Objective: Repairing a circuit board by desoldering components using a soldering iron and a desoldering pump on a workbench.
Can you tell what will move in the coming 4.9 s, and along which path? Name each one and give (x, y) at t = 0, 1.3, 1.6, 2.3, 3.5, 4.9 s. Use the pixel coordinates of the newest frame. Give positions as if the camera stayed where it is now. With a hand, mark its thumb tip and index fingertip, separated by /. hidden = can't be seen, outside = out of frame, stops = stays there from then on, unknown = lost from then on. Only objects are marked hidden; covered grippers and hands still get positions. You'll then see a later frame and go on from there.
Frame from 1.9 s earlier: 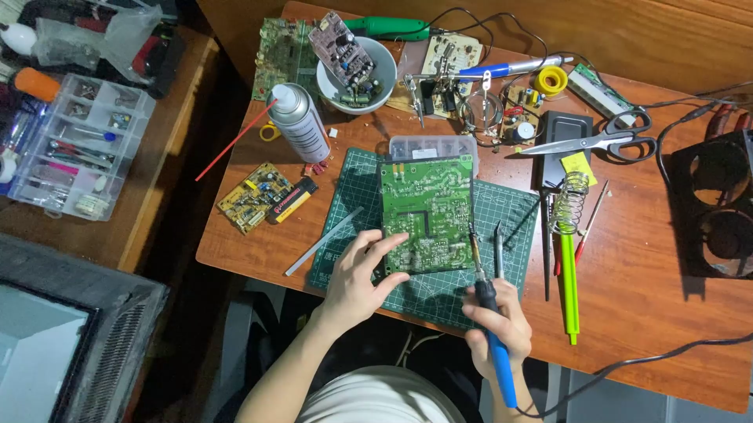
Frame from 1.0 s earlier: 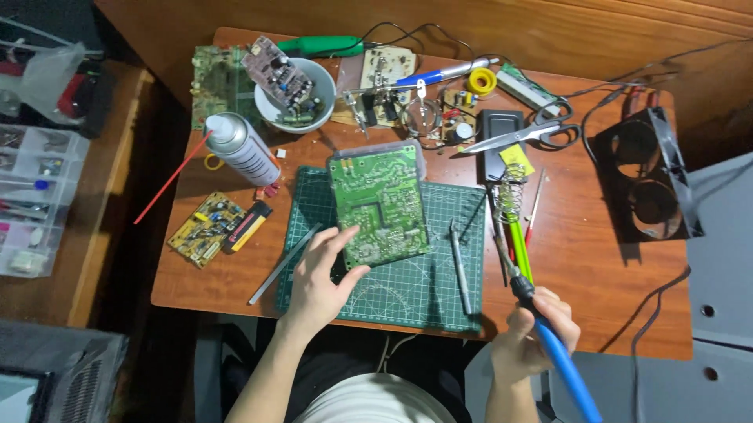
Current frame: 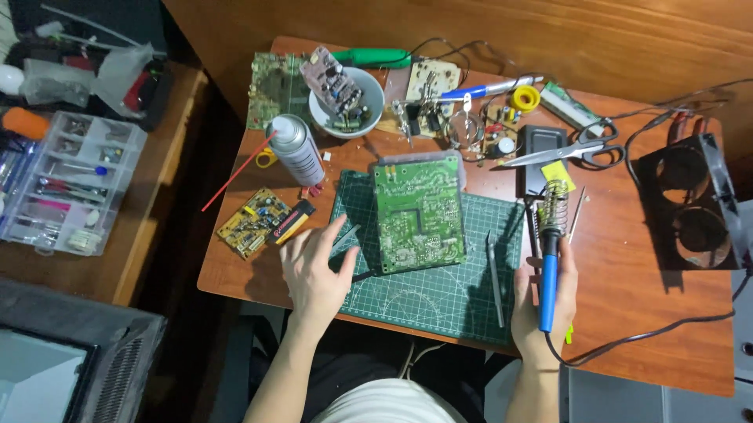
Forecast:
silver craft knife: (495, 282) (495, 282) (495, 282) (495, 282) (495, 282) (469, 343)
flat gray ribbon cable strip: (346, 237) (386, 296) stops
left hand: (354, 245)/(344, 219) (422, 340)/(435, 297) (463, 414)/(490, 304) (361, 331)/(448, 306) (470, 363)/(463, 305) (412, 287)/(415, 286)
right hand: (525, 271)/(567, 241) (403, 295)/(431, 261) (494, 422)/(418, 373) (495, 363)/(472, 332) (431, 373)/(418, 326) (473, 346)/(455, 329)

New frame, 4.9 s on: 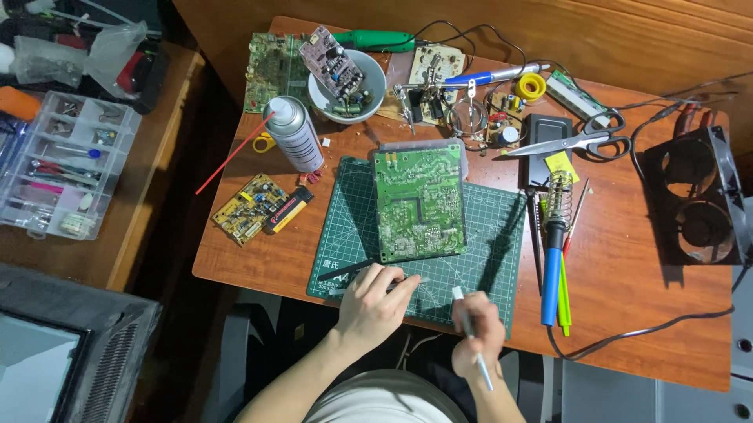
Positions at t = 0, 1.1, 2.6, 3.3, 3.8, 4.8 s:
silver craft knife: (472, 337) (453, 337) (453, 332) (458, 337) (465, 338) (457, 317)
flat gray ribbon cable strip: (386, 284) (348, 297) hidden (350, 298) (345, 293) (353, 286)
left hand: (413, 280)/(416, 279) (418, 282)/(421, 283) (418, 285)/(421, 284) (417, 283)/(420, 286) (419, 282)/(422, 283) (427, 289)/(428, 286)
right hand: (474, 340)/(456, 323) (436, 313)/(444, 327) (440, 306)/(448, 322) (446, 312)/(455, 332) (451, 310)/(456, 325) (441, 296)/(443, 293)

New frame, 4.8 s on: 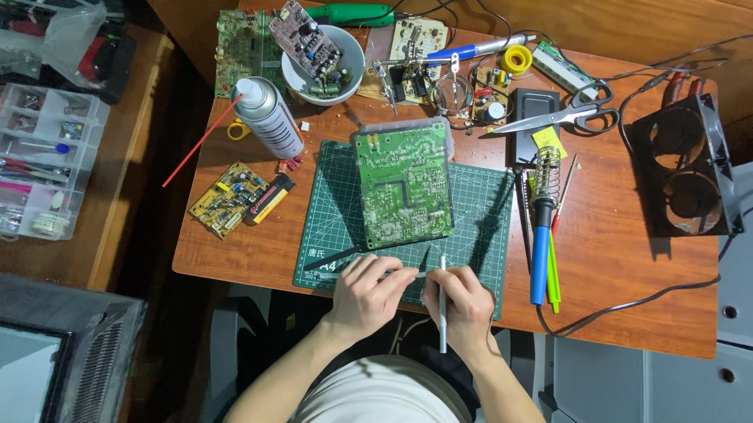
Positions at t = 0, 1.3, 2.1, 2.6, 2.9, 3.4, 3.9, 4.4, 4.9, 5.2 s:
silver craft knife: (442, 302) (459, 296) (458, 297) (452, 321) (446, 324) (434, 321) (435, 322) (431, 319) stops
right hand: (428, 280)/(430, 278) (446, 272)/(446, 263) (441, 269)/(448, 277) (436, 291)/(438, 302) (429, 294)/(440, 308) (419, 297)/(429, 309) (420, 296)/(430, 308) (418, 289)/(430, 307) (419, 289)/(430, 300) (421, 289)/(426, 287)

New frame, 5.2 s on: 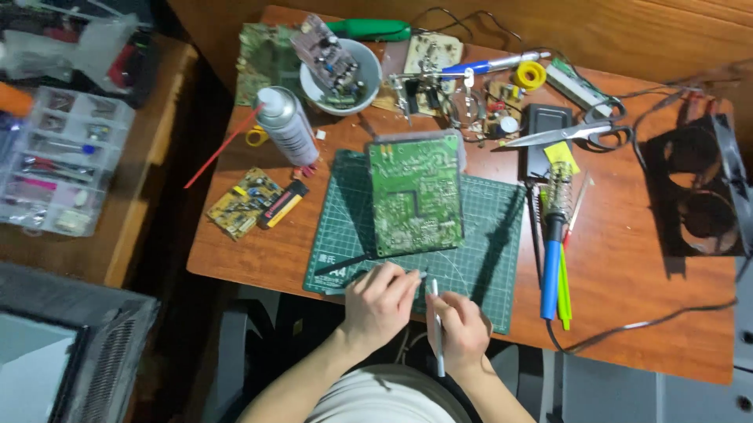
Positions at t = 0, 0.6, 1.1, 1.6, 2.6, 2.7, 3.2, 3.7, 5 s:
silver craft knife: (438, 327) (437, 329) (448, 342) (439, 339) (439, 337) (440, 337) (438, 330) (436, 324) (452, 337)
left hand: (417, 275)/(414, 276) (413, 274)/(413, 274) (411, 279)/(413, 282) (408, 280)/(413, 285) (413, 278)/(406, 296) (415, 280)/(409, 293) (416, 282)/(414, 286) (415, 282)/(414, 287) (415, 280)/(415, 280)
right hand: (430, 300)/(434, 298) (423, 305)/(430, 306) (433, 312)/(436, 313) (427, 312)/(434, 321) (427, 311)/(433, 319) (427, 309)/(433, 318) (426, 299)/(434, 316) (424, 295)/(431, 311) (438, 312)/(447, 318)

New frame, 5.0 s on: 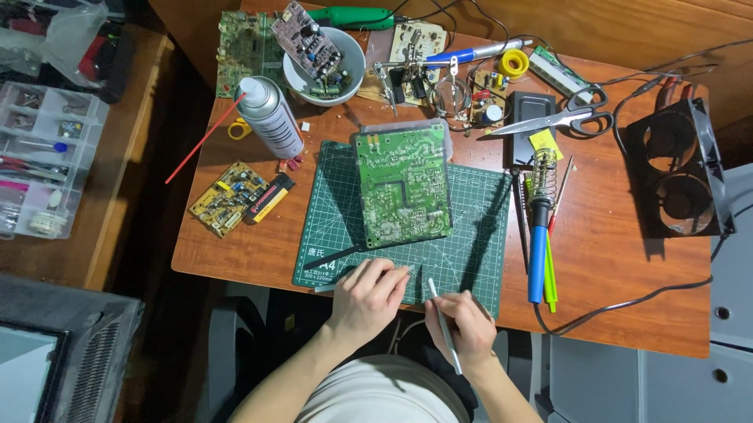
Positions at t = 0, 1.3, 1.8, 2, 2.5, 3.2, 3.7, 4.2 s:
silver craft knife: (444, 324) (428, 320) (424, 315) (424, 312) (434, 313) (438, 323) (450, 318) (445, 321)
right hand: (430, 301)/(438, 307) (418, 295)/(426, 310) (414, 289)/(423, 306) (413, 287)/(422, 303) (418, 290)/(427, 299) (426, 296)/(437, 314) (441, 290)/(450, 309) (434, 295)/(445, 308)

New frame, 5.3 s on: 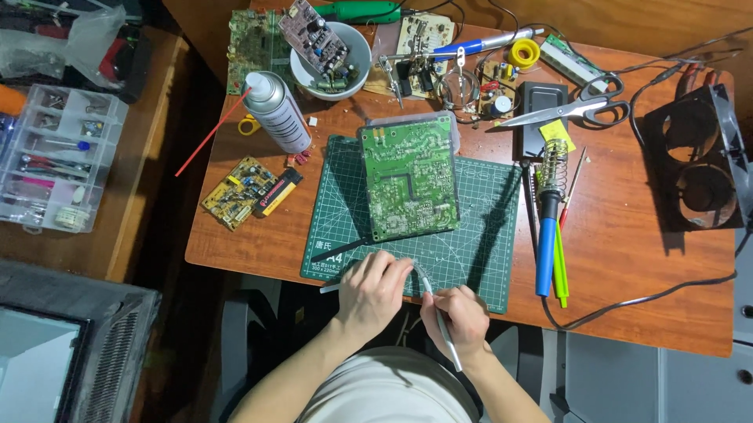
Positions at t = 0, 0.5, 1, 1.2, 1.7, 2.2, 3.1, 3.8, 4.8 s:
right hand: (427, 295)/(435, 311) (424, 293)/(434, 310) (427, 287)/(435, 302) (430, 292)/(439, 311) (428, 295)/(437, 314) (427, 295)/(436, 312) (419, 285)/(434, 304) (427, 290)/(437, 295) (418, 298)/(427, 298)

